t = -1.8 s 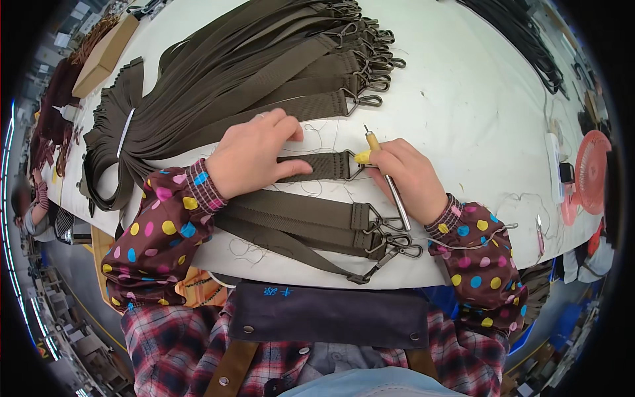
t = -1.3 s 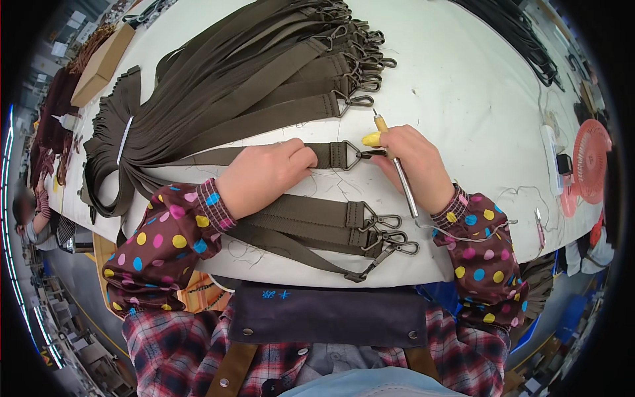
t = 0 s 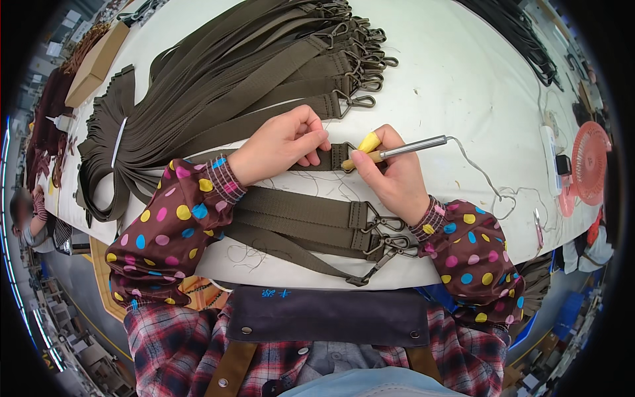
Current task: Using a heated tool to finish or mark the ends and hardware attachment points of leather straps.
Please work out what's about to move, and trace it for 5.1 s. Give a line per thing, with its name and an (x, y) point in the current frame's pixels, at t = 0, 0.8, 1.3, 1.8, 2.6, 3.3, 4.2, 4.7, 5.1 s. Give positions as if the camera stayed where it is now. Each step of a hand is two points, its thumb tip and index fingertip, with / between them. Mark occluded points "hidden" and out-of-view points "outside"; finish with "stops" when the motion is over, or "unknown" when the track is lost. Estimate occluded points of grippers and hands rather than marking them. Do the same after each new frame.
corded silver heated pen tool: (397, 151) (393, 152) (403, 150) (400, 149) (397, 148) (392, 134) (414, 132) (395, 133) (393, 132)
left hand: (326, 136)/(319, 138) (326, 135)/(319, 139) (330, 156)/(332, 145) (333, 161)/(331, 153) (332, 160)/(330, 150) (328, 140)/(321, 135) (338, 145)/(332, 136) (331, 132)/(325, 132) (330, 132)/(323, 132)
right hand: (353, 154)/(365, 151) (348, 158)/(363, 153) (358, 152)/(372, 151) (356, 151)/(370, 151) (354, 151)/(369, 151) (349, 136)/(363, 135) (374, 125)/(382, 128) (354, 134)/(367, 134) (351, 133)/(366, 134)

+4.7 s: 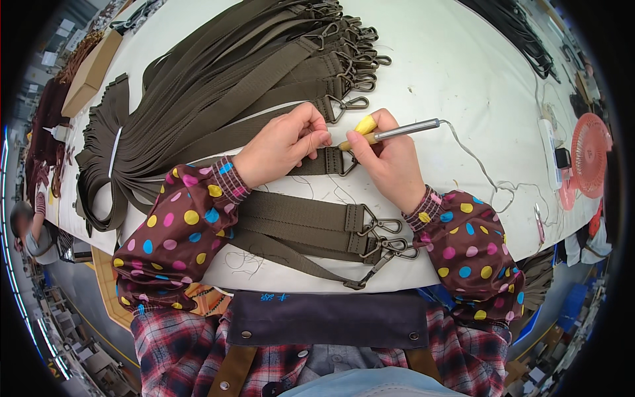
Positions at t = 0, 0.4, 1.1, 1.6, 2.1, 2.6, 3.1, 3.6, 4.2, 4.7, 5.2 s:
corded silver heated pen tool: (391, 133) (389, 132) (397, 212) (375, 166) (396, 132) (389, 136) (386, 136) (391, 135) (388, 139) stops
olive strap with metal snap hook: (317, 164) (316, 163) (310, 205) (310, 191) stops
olive strap with metal snap hook: (317, 105) (317, 105) (317, 105) (313, 153) (329, 154) (327, 155) (328, 155) (316, 161) stops
left hand: (327, 135)/(320, 134) (325, 135)/(318, 134) (299, 175)/(296, 152) (304, 167)/(303, 138) (321, 165)/(316, 157) (324, 160)/(314, 153) (323, 159)/(313, 152) (317, 155)/(324, 144) (319, 156)/(325, 146) (323, 156)/(327, 147) (326, 156)/(327, 144)
right hand: (349, 136)/(363, 136) (347, 135)/(361, 136) (374, 216)/(372, 201) (357, 160)/(348, 143) (347, 143)/(355, 143) (340, 147)/(360, 146) (340, 147)/(359, 144) (344, 145)/(358, 143) (340, 149)/(357, 147) stops

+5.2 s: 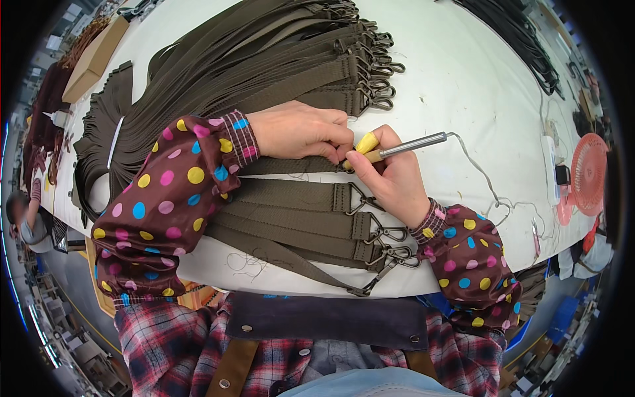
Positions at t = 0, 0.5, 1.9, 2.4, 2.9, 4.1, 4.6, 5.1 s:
corded silver heated pen tool: (397, 149) (394, 150) (395, 135) (403, 132) (396, 131) (390, 132) stops
left hand: (334, 160)/(335, 148) (332, 158)/(334, 147) (333, 140)/(329, 130) (329, 139)/(327, 130) (322, 149)/(321, 140) (325, 141)/(320, 132) (324, 137)/(319, 127) (324, 133)/(319, 126)
right hand: (349, 155)/(364, 153) (349, 157)/(362, 155) (350, 138)/(368, 134) (352, 134)/(370, 131) (348, 134)/(364, 133) (344, 137)/(364, 134) stops

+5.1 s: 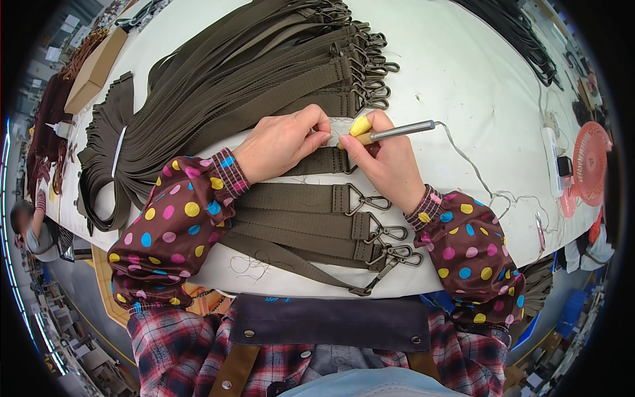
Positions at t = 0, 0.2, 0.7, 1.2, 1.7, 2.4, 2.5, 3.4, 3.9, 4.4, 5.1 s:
corded silver heated pen tool: (388, 133) (409, 158) (393, 175) (400, 168) (393, 140) (389, 141) (392, 141) (396, 128) (393, 129) (404, 134) (397, 137)
left hand: (323, 136)/(317, 129) (323, 139)/(313, 127) (307, 154)/(292, 145) (314, 161)/(310, 143) (326, 148)/(315, 147) (326, 147)/(316, 145) (327, 145)/(317, 143) (332, 134)/(323, 133) unknown
right hand: (343, 140)/(362, 135) (360, 143)/(369, 136) (372, 165)/(370, 150) (372, 151)/(374, 139) (349, 148)/(363, 142) (346, 151)/(362, 143) (349, 149)/(364, 142) (353, 131)/(368, 129) (352, 132)/(369, 130) (362, 135)/(372, 134) (355, 144)/(368, 140)

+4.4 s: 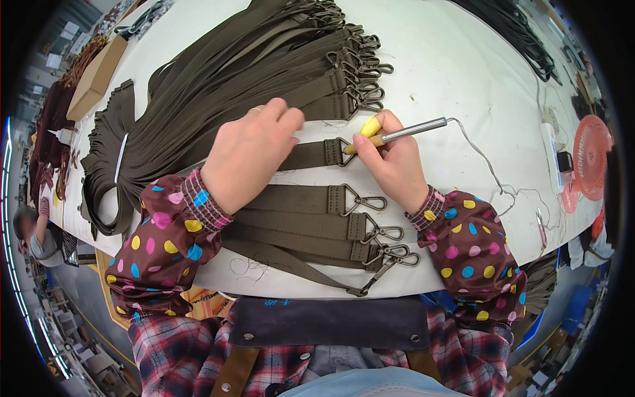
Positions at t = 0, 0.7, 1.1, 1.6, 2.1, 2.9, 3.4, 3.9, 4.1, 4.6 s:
corded silver heated pen tool: (398, 134) (391, 137) (388, 138) (390, 129) (384, 130) (381, 159) (405, 163) (423, 145) (390, 160) (413, 155)
olive strap with metal snap hook: (313, 154) (314, 161) (312, 162) (312, 156) (313, 157) (321, 154) (308, 221) stops
olive strap with metal snap hook: (320, 108) (320, 108) (320, 108) (320, 108) (320, 108) (320, 108) (330, 104) (335, 158) (335, 155) (344, 153)
left hand: (293, 141)/(296, 129) (331, 155)/(327, 149) (325, 155)/(324, 146) (323, 134)/(316, 133) (322, 133)/(316, 132) (331, 168)/(323, 138) (330, 130)/(320, 105) (341, 167)/(344, 152) (342, 162)/(348, 144) (337, 164)/(352, 149)
right hand: (355, 137)/(365, 135) (349, 146)/(362, 142) (347, 147)/(361, 142) (347, 135)/(361, 130) (341, 137)/(357, 132) (360, 148)/(363, 133) (375, 158)/(379, 141) (390, 143)/(395, 117) (365, 170)/(363, 141) (383, 139)/(382, 117)

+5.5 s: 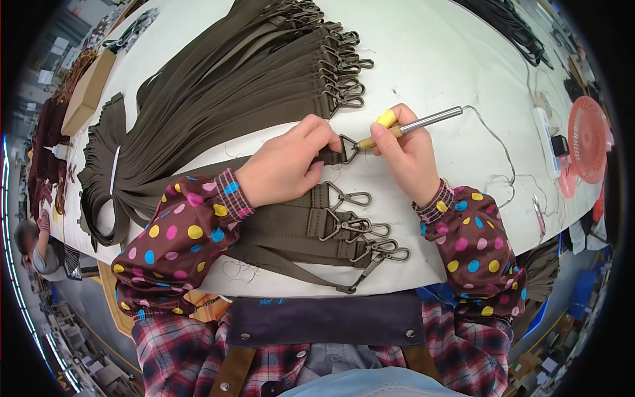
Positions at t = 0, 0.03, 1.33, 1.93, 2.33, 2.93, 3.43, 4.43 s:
corded silver heated pen tool: (413, 125) (412, 125) (392, 135) (390, 135) (391, 135) (387, 136) (385, 136) (389, 132)
olive strap with metal snap hook: (328, 155) (329, 156) (327, 153) (327, 153) (316, 155) (315, 162) stops
left hand: (321, 165)/(331, 148) (322, 165)/(334, 149) (330, 149)/(318, 145) (329, 148)/(319, 145) (295, 163)/(302, 155) (326, 157)/(324, 149) (328, 155)/(325, 147) unknown
right hand: (371, 128)/(378, 131) (371, 127)/(378, 131) (351, 144)/(361, 142) (350, 143)/(361, 142) (350, 142)/(360, 143) (346, 147)/(359, 142) (344, 147)/(358, 141) (348, 137)/(361, 136)

